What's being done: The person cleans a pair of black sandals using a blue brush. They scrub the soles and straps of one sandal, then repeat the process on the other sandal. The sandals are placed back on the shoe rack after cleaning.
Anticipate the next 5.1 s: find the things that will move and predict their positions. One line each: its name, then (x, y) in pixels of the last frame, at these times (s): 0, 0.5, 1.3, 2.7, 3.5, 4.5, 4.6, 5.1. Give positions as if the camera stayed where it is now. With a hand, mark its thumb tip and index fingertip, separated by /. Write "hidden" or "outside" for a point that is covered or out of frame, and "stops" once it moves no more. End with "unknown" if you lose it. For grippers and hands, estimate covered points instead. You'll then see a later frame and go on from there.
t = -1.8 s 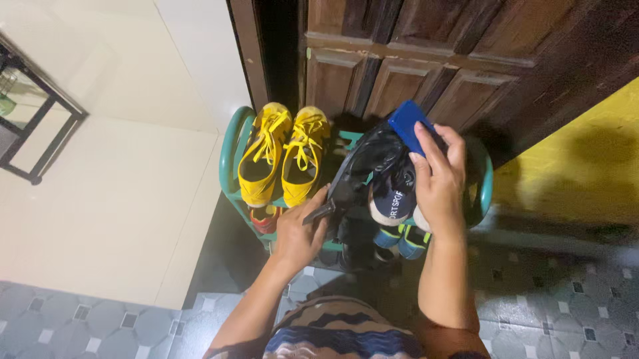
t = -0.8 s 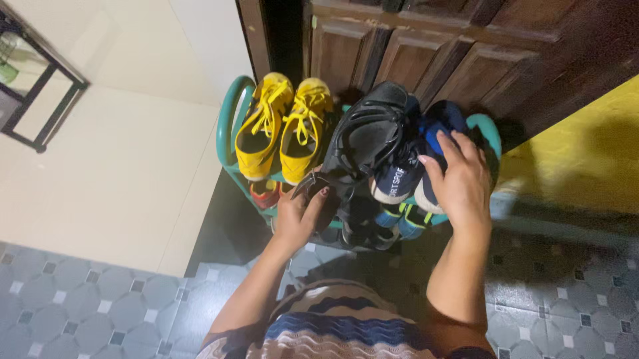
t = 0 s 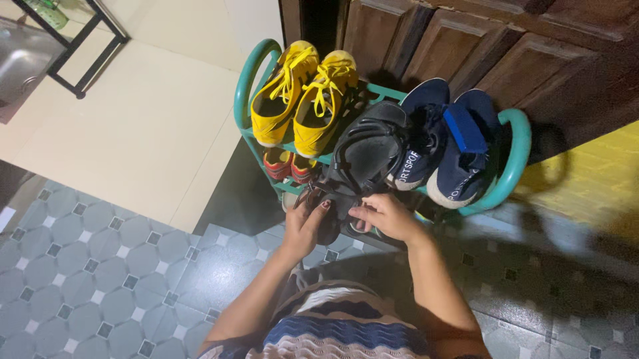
black strappy sandal: (357, 165) (327, 191) (268, 243) (287, 206) (288, 201) (307, 209) stops
left hand: (324, 205)/(322, 189) (277, 221)/(281, 204) (227, 256)/(235, 244) (272, 190)/(276, 186) (274, 196)/(278, 189) (295, 209)/(295, 197) (297, 207)/(299, 192) (300, 208)/(299, 197)
right hand: (353, 213)/(356, 218) (305, 233)/(300, 223) (247, 262)/(246, 266) (268, 209)/(272, 205) (271, 190)/(272, 185) (302, 201)/(314, 197) stops

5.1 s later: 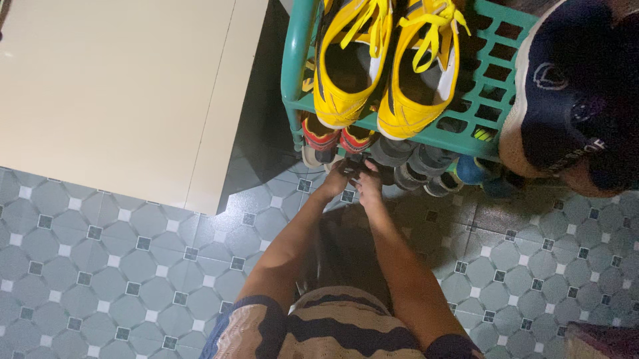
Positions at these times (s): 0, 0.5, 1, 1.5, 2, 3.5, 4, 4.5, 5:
black strappy sandal: (354, 167) (350, 165) (381, 177) (376, 172) (376, 172) (393, 179) (366, 170) (349, 164) (359, 170)
left hand: (359, 170)/(351, 155) (360, 172)/(348, 156) (389, 183)/(386, 164) (424, 193)/(431, 174) (425, 180)/(417, 171) (402, 186)/(407, 166) (368, 177)/(357, 151) (339, 153)/(308, 136) (338, 156)/(319, 144)
right hand: (357, 163)/(364, 154) (355, 173)/(359, 154) (394, 184)/(400, 172) (432, 192)/(452, 174) (445, 194)/(456, 188) (410, 189)/(415, 169) (379, 174)/(379, 160) (354, 160)/(354, 154) (366, 146)/(363, 145)

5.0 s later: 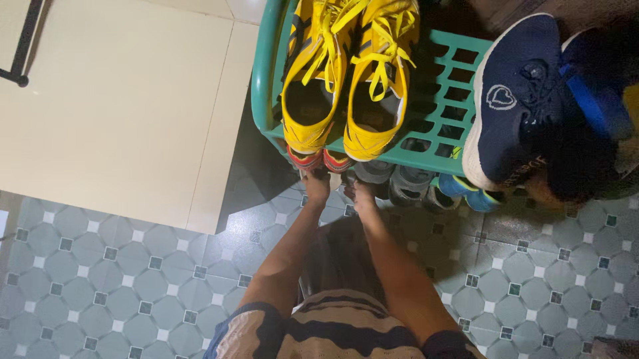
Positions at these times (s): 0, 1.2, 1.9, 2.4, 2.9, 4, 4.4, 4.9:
left hand: (330, 173)/(312, 162) (334, 186)/(320, 178) (327, 181)/(318, 165) (326, 182)/(316, 172) (381, 196)/(380, 182) (409, 200)/(399, 166) (406, 195)/(399, 171) (401, 201)/(401, 175)
right hand: (350, 164)/(348, 163) (349, 190)/(356, 177) (342, 195)/(345, 177) (344, 194)/(346, 181) (407, 188)/(412, 175) (419, 234)/(419, 222) (434, 216)/(438, 208) (428, 205)/(427, 201)

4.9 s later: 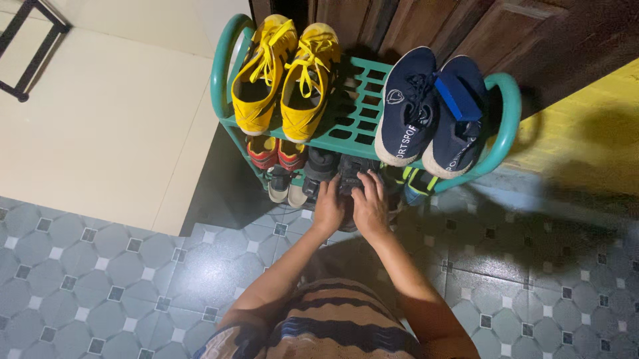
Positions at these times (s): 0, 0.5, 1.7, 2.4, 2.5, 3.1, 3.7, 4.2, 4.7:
blue brush: (457, 98) (457, 98) (406, 138) (359, 201) (387, 177) (396, 172) (451, 120) (453, 101) (485, 98)
black sneaker with velcro strap: (351, 187) (351, 191) (345, 205) (348, 216) (350, 213) (349, 202) (348, 188) (340, 189) (333, 220)
left hand: (340, 198)/(338, 174) (350, 204)/(332, 172) (327, 243)/(321, 204) (333, 242)/(325, 207) (328, 249)/(327, 208) (332, 223)/(325, 188) (324, 200)/(324, 170) (313, 206)/(319, 168) (312, 221)/(329, 194)
right hand: (356, 196)/(355, 192) (364, 203)/(365, 199) (420, 171)/(417, 141) (391, 210)/(359, 202) (409, 191)/(382, 177) (402, 194)/(391, 177) (443, 153)/(446, 126) (443, 117)/(465, 95) (431, 148)/(445, 124)

